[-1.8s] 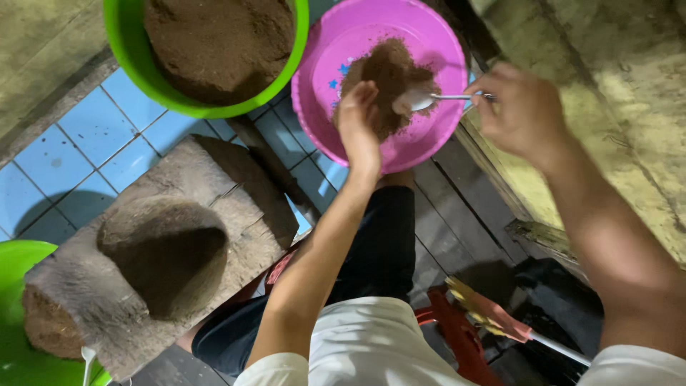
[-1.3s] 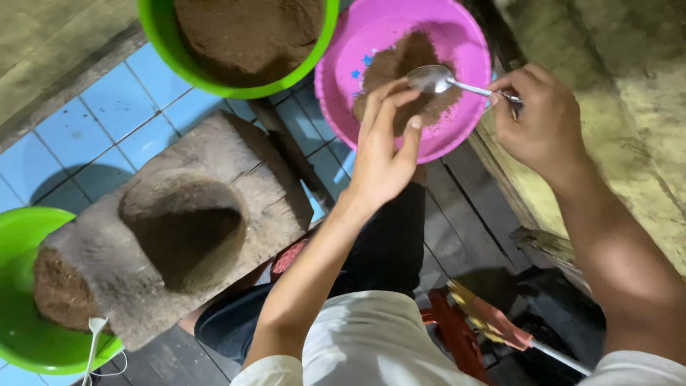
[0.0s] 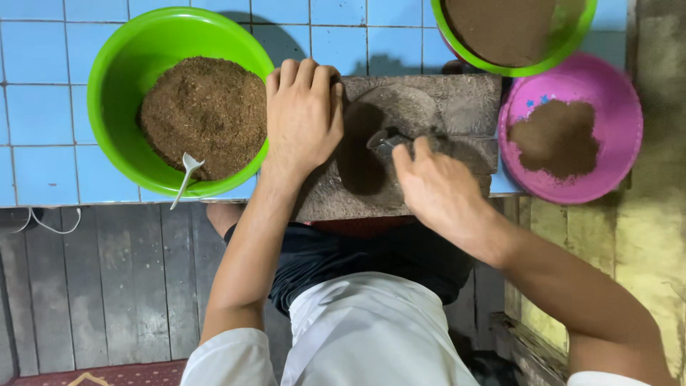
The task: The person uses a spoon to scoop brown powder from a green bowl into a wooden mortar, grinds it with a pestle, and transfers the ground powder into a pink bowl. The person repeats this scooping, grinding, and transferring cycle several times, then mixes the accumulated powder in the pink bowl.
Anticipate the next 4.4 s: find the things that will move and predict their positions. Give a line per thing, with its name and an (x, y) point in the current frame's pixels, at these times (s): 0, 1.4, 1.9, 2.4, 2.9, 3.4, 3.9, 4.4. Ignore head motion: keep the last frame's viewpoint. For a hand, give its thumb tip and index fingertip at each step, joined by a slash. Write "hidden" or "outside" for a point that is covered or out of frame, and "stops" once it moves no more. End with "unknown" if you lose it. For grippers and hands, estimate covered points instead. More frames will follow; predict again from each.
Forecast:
metal spoon: (399, 147) (409, 159) (410, 163) (405, 174) (398, 194) (412, 172) (431, 151) (451, 145)
wooden block mortar: (392, 146) (394, 161) (394, 160) (394, 162) (394, 162) (395, 153) (389, 125) (404, 122)
left hand: (340, 89)/(331, 83) (339, 107)/(335, 97) (339, 109)/(336, 98) (339, 110)/(337, 100) (339, 111)/(337, 99) (342, 97)/(334, 90) (338, 66)/(331, 60) (360, 28)/(357, 83)
right hand: (416, 171)/(409, 161) (425, 184)/(419, 173) (427, 184)/(422, 179) (427, 192)/(425, 196) (427, 189)/(421, 194) (452, 170)/(437, 175) (473, 149)/(455, 154) (496, 145)/(476, 148)

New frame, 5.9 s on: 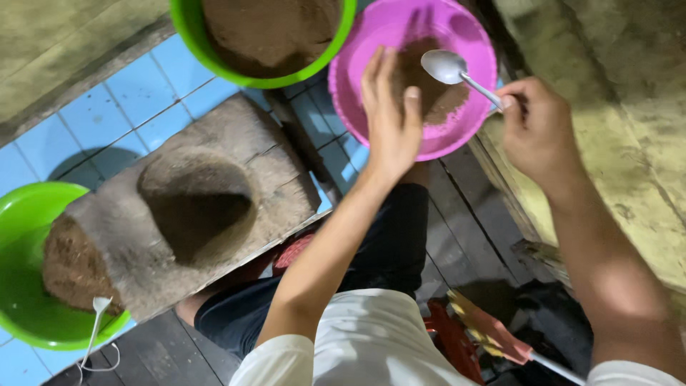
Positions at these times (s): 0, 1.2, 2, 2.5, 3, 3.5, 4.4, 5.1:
metal spoon: (472, 83) (234, 199) (222, 236) (234, 253) (252, 216) (239, 224) (237, 201) (251, 211)
wooden block mortar: (193, 206) (201, 220) (202, 234) (202, 236) (205, 236) (207, 233) (216, 231) (222, 229)
left hand: (410, 90)/(391, 51) (93, 220)/(100, 208) (87, 249)/(94, 222) (86, 252)/(94, 226) (92, 248)/(95, 227) (92, 246)/(94, 225) (107, 241)/(103, 224) (114, 241)/(105, 224)
right hand: (505, 102)/(498, 99) (270, 198)/(260, 202) (246, 246)/(235, 236) (270, 258)/(258, 255) (286, 218)/(264, 211) (270, 236)/(260, 229) (260, 213)/(260, 205) (266, 225)/(277, 217)

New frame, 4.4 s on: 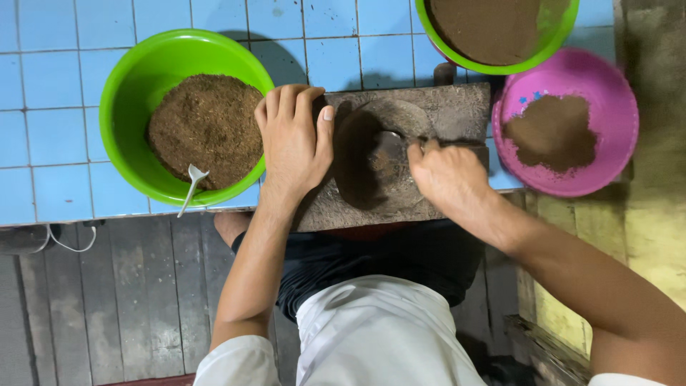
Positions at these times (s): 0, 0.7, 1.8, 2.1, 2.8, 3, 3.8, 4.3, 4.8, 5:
metal spoon: (404, 142) (404, 157) (393, 187) (410, 167) (417, 141) (417, 139) (564, 120) (627, 149) (574, 159) (564, 163)
wooden block mortar: (388, 155) (390, 157) (389, 154) (387, 143) (381, 125) stops
left hand: (329, 111)/(324, 95) (329, 114)/(325, 96) (326, 112)/(324, 91) (321, 98)/(324, 81) (329, 63)/(314, 82) (306, 80)/(308, 44) (480, 60)/(523, 59) (579, 111)/(582, 127) (523, 163)/(519, 147) (514, 154)/(496, 122)
right hand: (424, 161)/(419, 156) (415, 175)/(420, 175) (427, 179)/(411, 184) (447, 159)/(431, 168) (461, 134)/(441, 143) (459, 133)/(439, 140) (617, 132)/(589, 124) (651, 166)/(647, 164) (587, 189)/(587, 181) (583, 193)/(580, 181)

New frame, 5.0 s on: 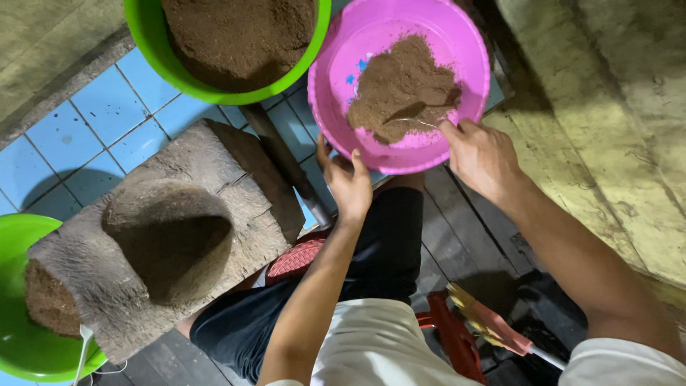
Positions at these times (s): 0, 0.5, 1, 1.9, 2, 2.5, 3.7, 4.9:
metal spoon: (422, 122) (429, 106) (444, 110) (448, 113) (441, 127) (462, 122) (450, 116) (434, 113)
pink plastic bowl: (399, 84) (407, 107) stops
left hand: (356, 152)/(315, 133) (360, 178)/(327, 161) (367, 187)/(340, 168) stops
right hand: (456, 145)/(448, 133) (454, 139)/(449, 129) (459, 150)/(458, 133) (466, 154)/(464, 133) (459, 164)/(456, 148) (484, 143)/(472, 131) (466, 150)/(466, 127) (456, 150)/(453, 133)

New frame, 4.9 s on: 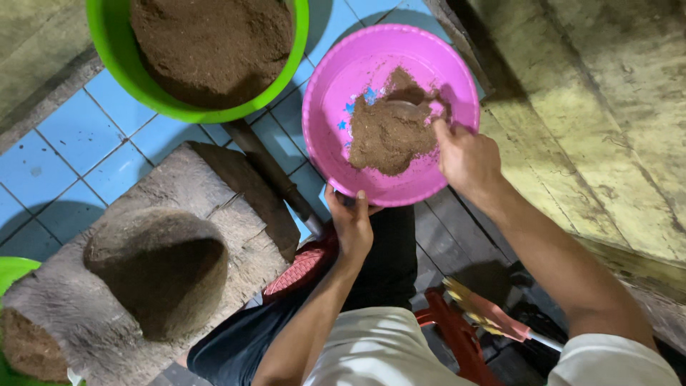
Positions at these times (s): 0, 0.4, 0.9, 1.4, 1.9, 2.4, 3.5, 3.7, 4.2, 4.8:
metal spoon: (420, 114) (419, 112) (404, 121) (391, 120) (381, 129) (376, 123) (390, 128) (390, 137) (391, 134) (384, 146)
left hand: (361, 193)/(333, 176) (362, 192)/(333, 175) (360, 193)/(334, 176) (362, 193)/(335, 176) (361, 194)/(333, 177) (360, 193)/(334, 177) (360, 194)/(334, 178) (360, 194)/(332, 179) (348, 183)/(326, 165) (348, 180)/(323, 162)
right hand: (445, 149)/(440, 133) (434, 145)/(426, 128) (426, 157)/(420, 144) (416, 157)/(412, 147) (409, 159)/(403, 152) (406, 154)/(396, 145) (420, 156)/(403, 143) (420, 163)/(411, 154) (424, 161)/(408, 147) (412, 170)/(394, 158)

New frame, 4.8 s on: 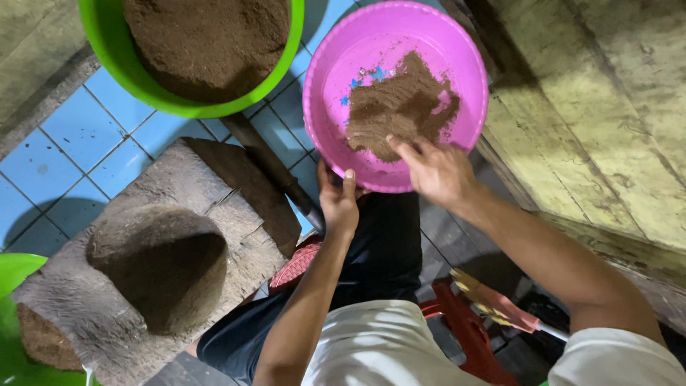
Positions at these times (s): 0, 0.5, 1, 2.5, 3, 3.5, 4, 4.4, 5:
metal spoon: (384, 136) (388, 147) (394, 150) (420, 155) (422, 146) (420, 138) (416, 132) (414, 134) (432, 111)
left hand: (348, 172)/(322, 154) (348, 172)/(323, 156) (349, 174)/(323, 157) (347, 173)/(324, 157) (348, 176)/(323, 159) (351, 178)/(327, 162) (351, 179)/(325, 163) (354, 181)/(328, 168) (355, 183)/(332, 171)
right hand: (413, 161)/(395, 149) (416, 169)/(406, 160) (427, 170)/(413, 161) (455, 175)/(434, 164) (451, 170)/(438, 162) (446, 162)/(432, 151) (443, 158)/(426, 143) (438, 161)/(433, 153) (471, 153)/(455, 125)

